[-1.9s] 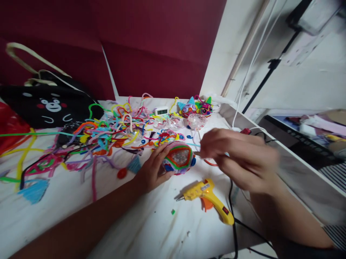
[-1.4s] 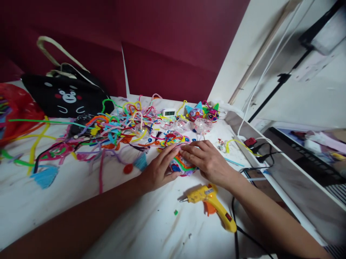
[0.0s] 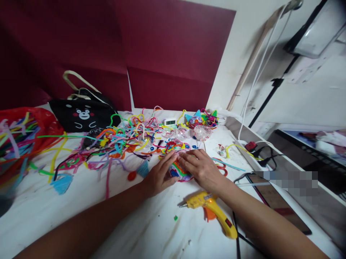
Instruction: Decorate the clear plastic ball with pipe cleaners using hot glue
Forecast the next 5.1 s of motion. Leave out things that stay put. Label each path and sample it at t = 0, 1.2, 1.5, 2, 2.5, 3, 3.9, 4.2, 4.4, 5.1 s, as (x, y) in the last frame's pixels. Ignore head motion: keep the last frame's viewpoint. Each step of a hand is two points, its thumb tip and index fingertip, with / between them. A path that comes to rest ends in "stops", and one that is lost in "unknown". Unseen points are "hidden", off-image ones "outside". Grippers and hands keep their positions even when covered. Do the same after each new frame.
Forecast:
right hand: (183, 168)/(177, 159) (192, 156)/(187, 157) (191, 156)/(189, 157) (191, 155)/(189, 157) (191, 155)/(189, 158) (192, 155)/(189, 158) (193, 155)/(189, 157) (197, 150)/(193, 151) (202, 148)/(197, 146) (218, 210)/(217, 202)

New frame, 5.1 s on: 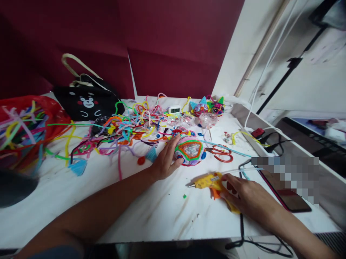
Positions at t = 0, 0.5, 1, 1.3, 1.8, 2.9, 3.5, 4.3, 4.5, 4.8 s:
short orange pipe cleaner piece: hidden hidden hidden hidden (183, 143) (191, 190) hidden hidden hidden hidden
left hand: (182, 160)/(181, 138) (173, 152)/(175, 149) (153, 140)/(155, 143) (151, 141)/(151, 144) (175, 151)/(176, 151) (184, 186)/(184, 188) (127, 142)/(129, 142) (111, 148)/(112, 150) (110, 144)/(111, 142) (165, 157)/(161, 140)
right hand: (223, 189)/(221, 183) (223, 196)/(223, 190) (228, 202)/(218, 194) (231, 204)/(221, 197) (228, 194)/(223, 179) (205, 198)/(196, 196) (204, 203)/(196, 197) (203, 208)/(197, 211) (213, 200)/(206, 197) (225, 191)/(224, 185)

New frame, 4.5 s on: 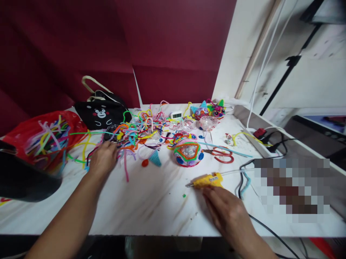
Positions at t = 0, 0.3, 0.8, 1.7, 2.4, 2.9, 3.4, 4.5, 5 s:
yellow hot glue gun: (215, 183) (215, 183) (216, 185) (222, 187) (233, 170) (211, 168) (206, 167) (202, 171) (199, 171)
left hand: (119, 148)/(120, 147) (165, 158)/(162, 143) (185, 169)/(180, 141) (187, 166)/(181, 140) stops
right hand: (209, 198)/(203, 195) (224, 191)/(224, 186) (223, 193)/(221, 190) (228, 189)/(221, 190) (220, 178)/(230, 170) (207, 175)/(212, 166) (203, 173)/(207, 165) (200, 176)/(203, 168) (199, 176)/(201, 165)

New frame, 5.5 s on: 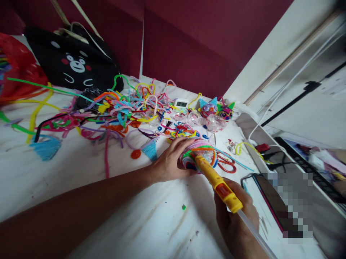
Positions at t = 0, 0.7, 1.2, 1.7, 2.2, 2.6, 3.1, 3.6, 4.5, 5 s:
yellow hot glue gun: (220, 186) (223, 187) (220, 186) (232, 183) (238, 181) (230, 197) (221, 200) stops
left hand: (196, 173)/(196, 140) (196, 173)/(196, 140) (196, 173)/(196, 140) (196, 173)/(196, 140) (197, 174)/(198, 147) (195, 172)/(197, 148) (196, 172)/(197, 149) (195, 172)/(197, 150) (194, 170)/(195, 152) (193, 170)/(194, 152)
right hand: (217, 190)/(219, 182) (217, 194)/(222, 182) (216, 194)/(223, 181) (221, 192)/(226, 183) (227, 191)/(230, 183) (226, 206)/(225, 205) (229, 190)/(226, 178) (215, 165)/(200, 153) (208, 163)/(196, 152) (211, 162)/(198, 152)

